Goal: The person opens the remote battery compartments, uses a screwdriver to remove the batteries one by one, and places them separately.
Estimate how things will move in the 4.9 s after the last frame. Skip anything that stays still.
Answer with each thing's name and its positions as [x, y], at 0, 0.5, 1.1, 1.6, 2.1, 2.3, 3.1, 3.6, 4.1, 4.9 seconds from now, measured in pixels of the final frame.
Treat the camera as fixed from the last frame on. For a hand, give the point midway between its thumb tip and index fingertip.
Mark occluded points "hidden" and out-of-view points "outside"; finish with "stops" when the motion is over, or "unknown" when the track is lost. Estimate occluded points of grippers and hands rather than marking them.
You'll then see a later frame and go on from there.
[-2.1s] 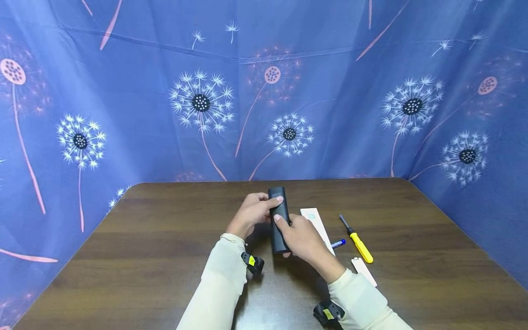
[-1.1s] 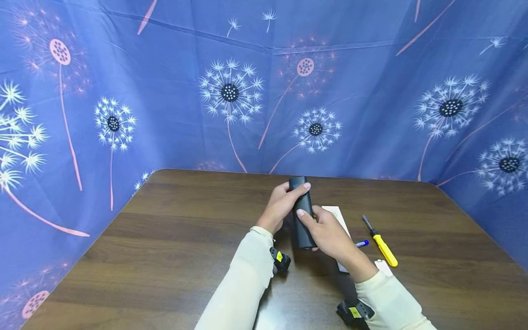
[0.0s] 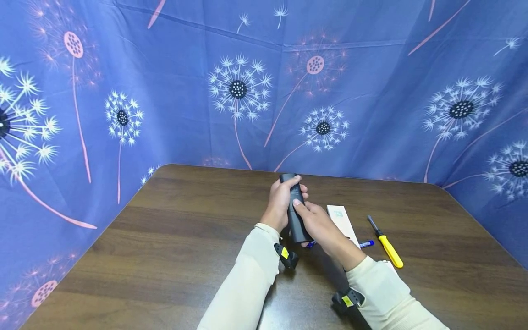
left hand: [306, 178] [304, 179] [303, 179] [301, 178] [293, 173] [291, 173] [292, 174] [291, 174] [288, 174] [285, 172]
right hand: [298, 207] [295, 210] [295, 211] [296, 210] [295, 208] [294, 209] [292, 211] [292, 219] [293, 223] [296, 226]

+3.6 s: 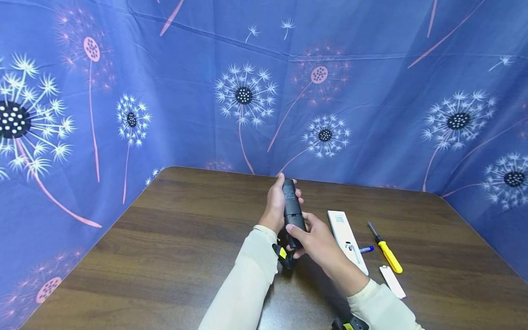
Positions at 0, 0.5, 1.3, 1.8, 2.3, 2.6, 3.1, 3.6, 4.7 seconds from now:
black battery cover: [296, 230] [296, 229] [298, 230] [303, 235] [302, 232] [304, 233] [304, 244] [311, 254] [316, 268]
right hand: [295, 222] [296, 226] [299, 229] [303, 233] [302, 230] [304, 234] [304, 246] [311, 257] [321, 273]

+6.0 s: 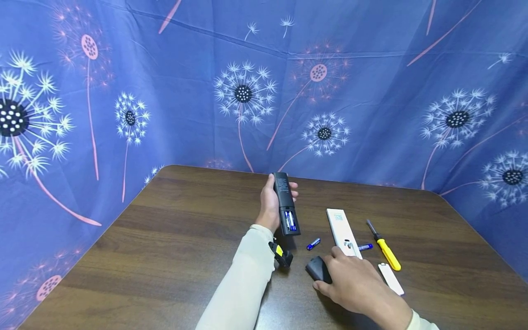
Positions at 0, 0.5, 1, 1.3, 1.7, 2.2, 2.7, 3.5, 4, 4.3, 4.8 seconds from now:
yellow-handled screwdriver: [384, 246] [384, 246] [384, 246] [384, 246] [384, 246] [384, 246] [384, 246] [386, 247] [389, 245] [387, 233] [377, 234]
right hand: [325, 281] [326, 282] [327, 273] [335, 258] [350, 246] [369, 239] [380, 238] [393, 250] [391, 244] [387, 232] [379, 231]

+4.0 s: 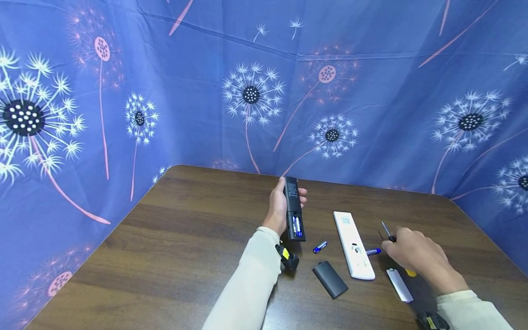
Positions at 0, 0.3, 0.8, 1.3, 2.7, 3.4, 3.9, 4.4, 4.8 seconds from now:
yellow-handled screwdriver: [398, 249] [396, 238] [386, 238] [378, 241] [360, 247] [352, 250] [343, 255] [335, 255] [333, 254]
left hand: [294, 179] [294, 179] [294, 179] [295, 180] [297, 180] [301, 181] [303, 183] stops
right hand: [400, 248] [396, 237] [388, 235] [379, 235] [355, 244] [345, 249] [335, 256] [328, 254] [326, 254]

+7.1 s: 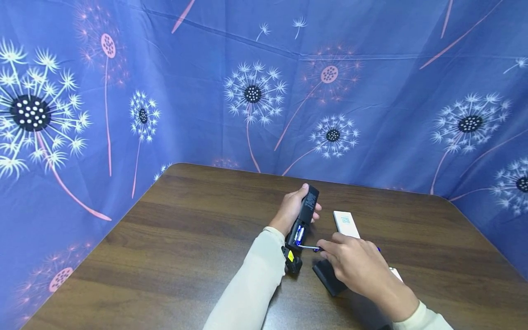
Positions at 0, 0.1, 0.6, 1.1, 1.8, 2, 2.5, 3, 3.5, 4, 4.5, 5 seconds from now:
blue and silver battery: [301, 236] [301, 236] [300, 235] [300, 235] [300, 234] [301, 234] [300, 233] [300, 233] [303, 244] [338, 324] hidden hidden
right hand: [325, 255] [326, 255] [326, 255] [326, 254] [327, 253] [328, 253] [328, 253] [330, 251] [336, 251] [336, 252] [337, 251] [337, 247]

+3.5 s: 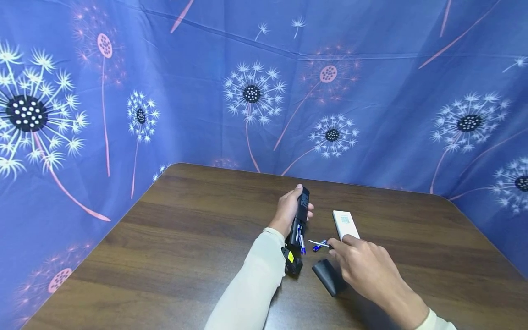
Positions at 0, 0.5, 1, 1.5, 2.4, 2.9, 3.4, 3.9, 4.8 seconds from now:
yellow-handled screwdriver: [340, 250] [339, 251] [340, 250] [340, 245] [333, 241] [331, 236] stops
blue and silver battery: [303, 244] [338, 324] hidden hidden hidden hidden hidden hidden hidden
left hand: [310, 188] [312, 190] [312, 190] [312, 190] [314, 194] [315, 194] stops
right hand: [336, 251] [336, 253] [337, 251] [337, 247] [331, 241] [328, 235] stops

